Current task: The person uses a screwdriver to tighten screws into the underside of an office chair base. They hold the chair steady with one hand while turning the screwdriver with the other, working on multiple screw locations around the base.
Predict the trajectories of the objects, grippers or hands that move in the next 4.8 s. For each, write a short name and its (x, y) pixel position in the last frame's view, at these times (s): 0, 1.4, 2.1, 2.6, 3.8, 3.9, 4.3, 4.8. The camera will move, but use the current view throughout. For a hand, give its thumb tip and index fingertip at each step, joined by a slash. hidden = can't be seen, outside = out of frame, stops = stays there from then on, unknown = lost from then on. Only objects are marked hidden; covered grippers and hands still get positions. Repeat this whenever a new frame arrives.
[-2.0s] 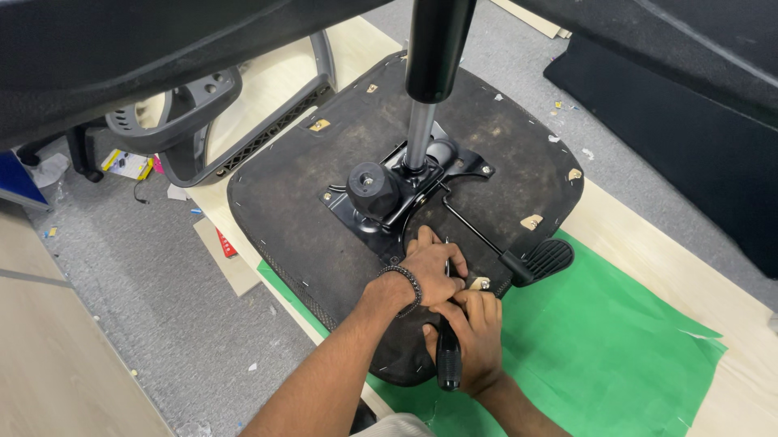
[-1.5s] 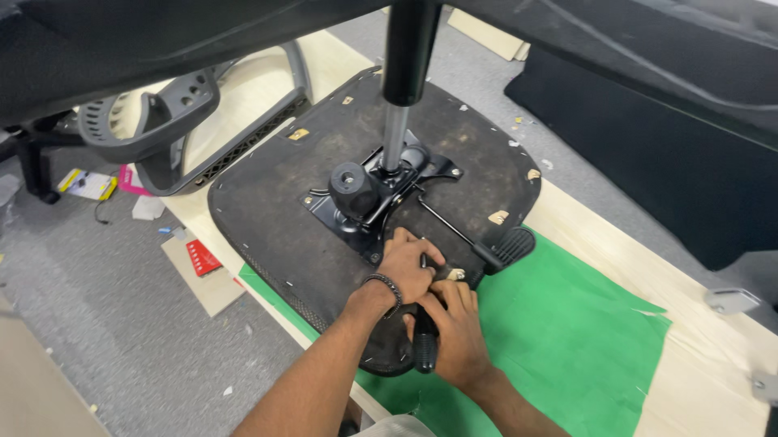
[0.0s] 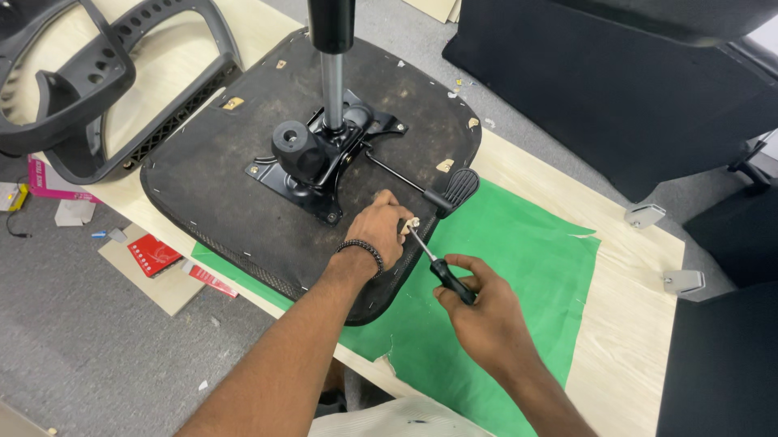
black-handled screwdriver: (442, 269) (440, 247) (424, 221) (437, 212) (457, 275) (456, 275) (455, 265) (470, 258)
left hand: (397, 239)/(410, 222) (406, 232)/(413, 218) (408, 227)/(411, 214) (417, 225)/(407, 215) (357, 237)/(367, 221) (355, 231)/(361, 221) (354, 227)/(358, 220) (370, 227)/(374, 211)
right hand: (441, 292)/(448, 262) (448, 266)/(459, 262) (420, 237)/(434, 212) (425, 217)/(439, 202) (486, 279)/(476, 294) (484, 279)/(471, 293) (479, 274)/(464, 288) (501, 258)/(491, 275)

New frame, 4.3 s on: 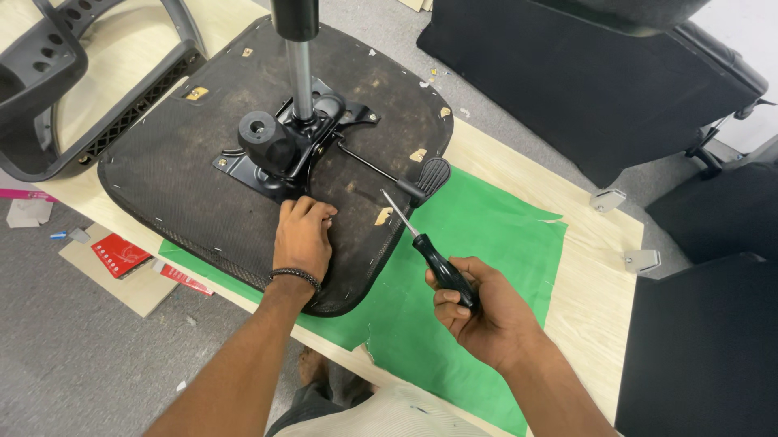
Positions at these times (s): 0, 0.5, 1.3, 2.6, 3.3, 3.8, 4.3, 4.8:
black-handled screwdriver: (429, 251) (444, 244) (474, 135) (451, 134) (452, 131) (448, 125) (443, 131) (439, 124)
left hand: (327, 219)/(332, 213) (344, 218)/(347, 202) (432, 200)/(405, 187) (400, 216)/(411, 161) (393, 212)/(405, 182) (396, 211)/(405, 179) (428, 155)/(431, 139) (427, 143)/(423, 141)
right hand: (453, 259)/(440, 273) (473, 242)/(465, 259) (481, 132)/(487, 124) (456, 125)/(485, 125) (459, 126)/(485, 126) (458, 131)/(459, 124) (457, 134)/(458, 126) (442, 111)/(462, 130)

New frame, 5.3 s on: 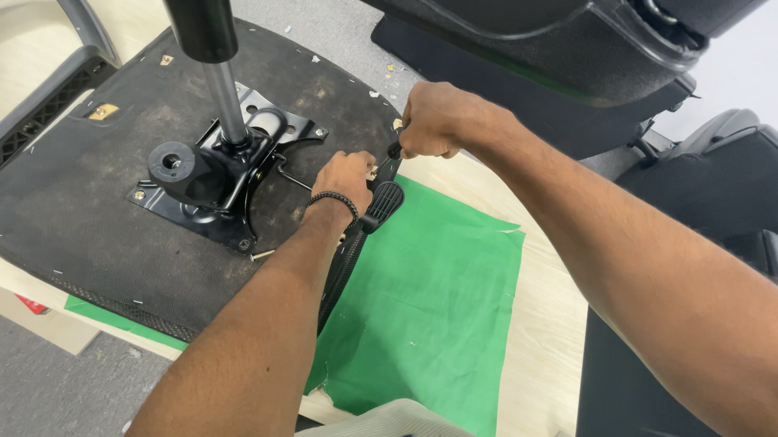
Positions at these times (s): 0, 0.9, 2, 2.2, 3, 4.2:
left hand: (357, 189)/(370, 161) (379, 172)/(387, 157) (380, 171)/(382, 165) (379, 172)/(380, 164) (381, 173)/(378, 168) (360, 182)/(370, 160)
right hand: (416, 149)/(425, 148) (435, 137)/(422, 136) (405, 149)/(420, 128) (407, 134)/(438, 144) (406, 131)/(429, 144) (403, 129)/(421, 109)

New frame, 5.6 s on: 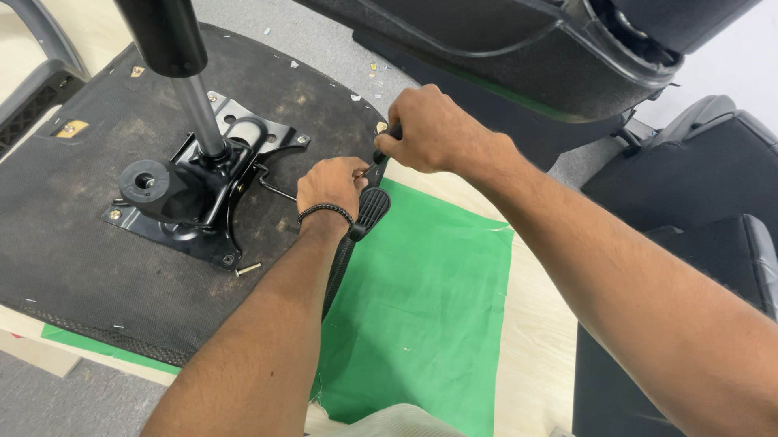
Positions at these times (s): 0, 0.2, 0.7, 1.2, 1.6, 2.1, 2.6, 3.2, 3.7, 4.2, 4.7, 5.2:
right hand: (390, 141)/(414, 148) (409, 151)/(388, 144) (389, 135)/(402, 138) (378, 131)/(406, 145) (367, 138)/(394, 108) (383, 142)/(388, 104) (386, 140)/(390, 127) (384, 140)/(391, 130) (386, 138)/(396, 124) (390, 137)/(402, 126) (389, 134)/(398, 131) (391, 131)/(409, 130)

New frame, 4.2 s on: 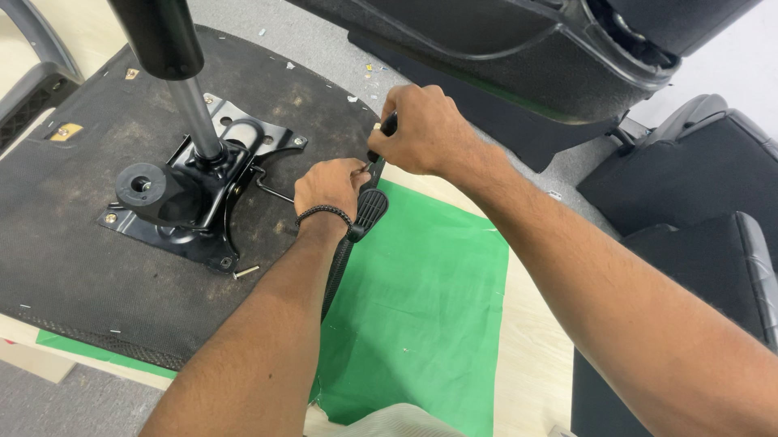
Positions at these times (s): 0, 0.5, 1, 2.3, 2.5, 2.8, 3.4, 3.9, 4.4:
right hand: (387, 138)/(399, 127) (386, 135)/(395, 133) (388, 132)/(407, 131) (384, 146)/(395, 133) (392, 158)/(396, 128) (386, 137)/(411, 147) (365, 146)/(391, 155) (380, 155)/(392, 126) (374, 145)/(389, 144)

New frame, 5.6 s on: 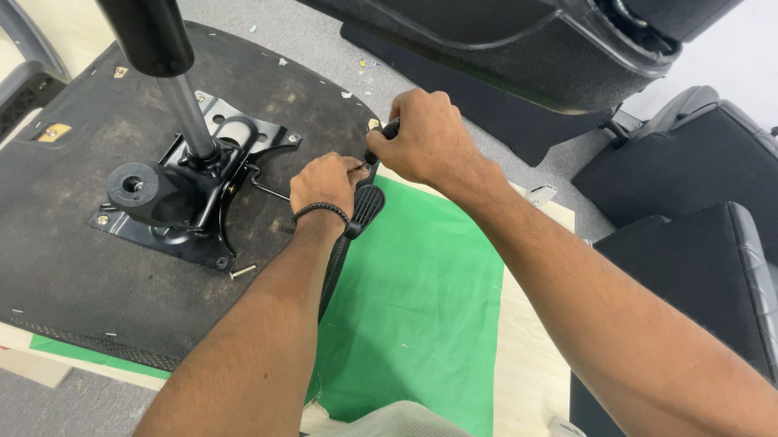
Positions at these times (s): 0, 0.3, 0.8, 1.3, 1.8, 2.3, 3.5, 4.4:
right hand: (381, 140)/(400, 143) (387, 154)/(385, 128) (391, 154)/(385, 136) (376, 142)/(384, 129) (357, 133)/(389, 118) (357, 118)/(389, 93) (380, 131)/(395, 132) (379, 139)/(393, 109)

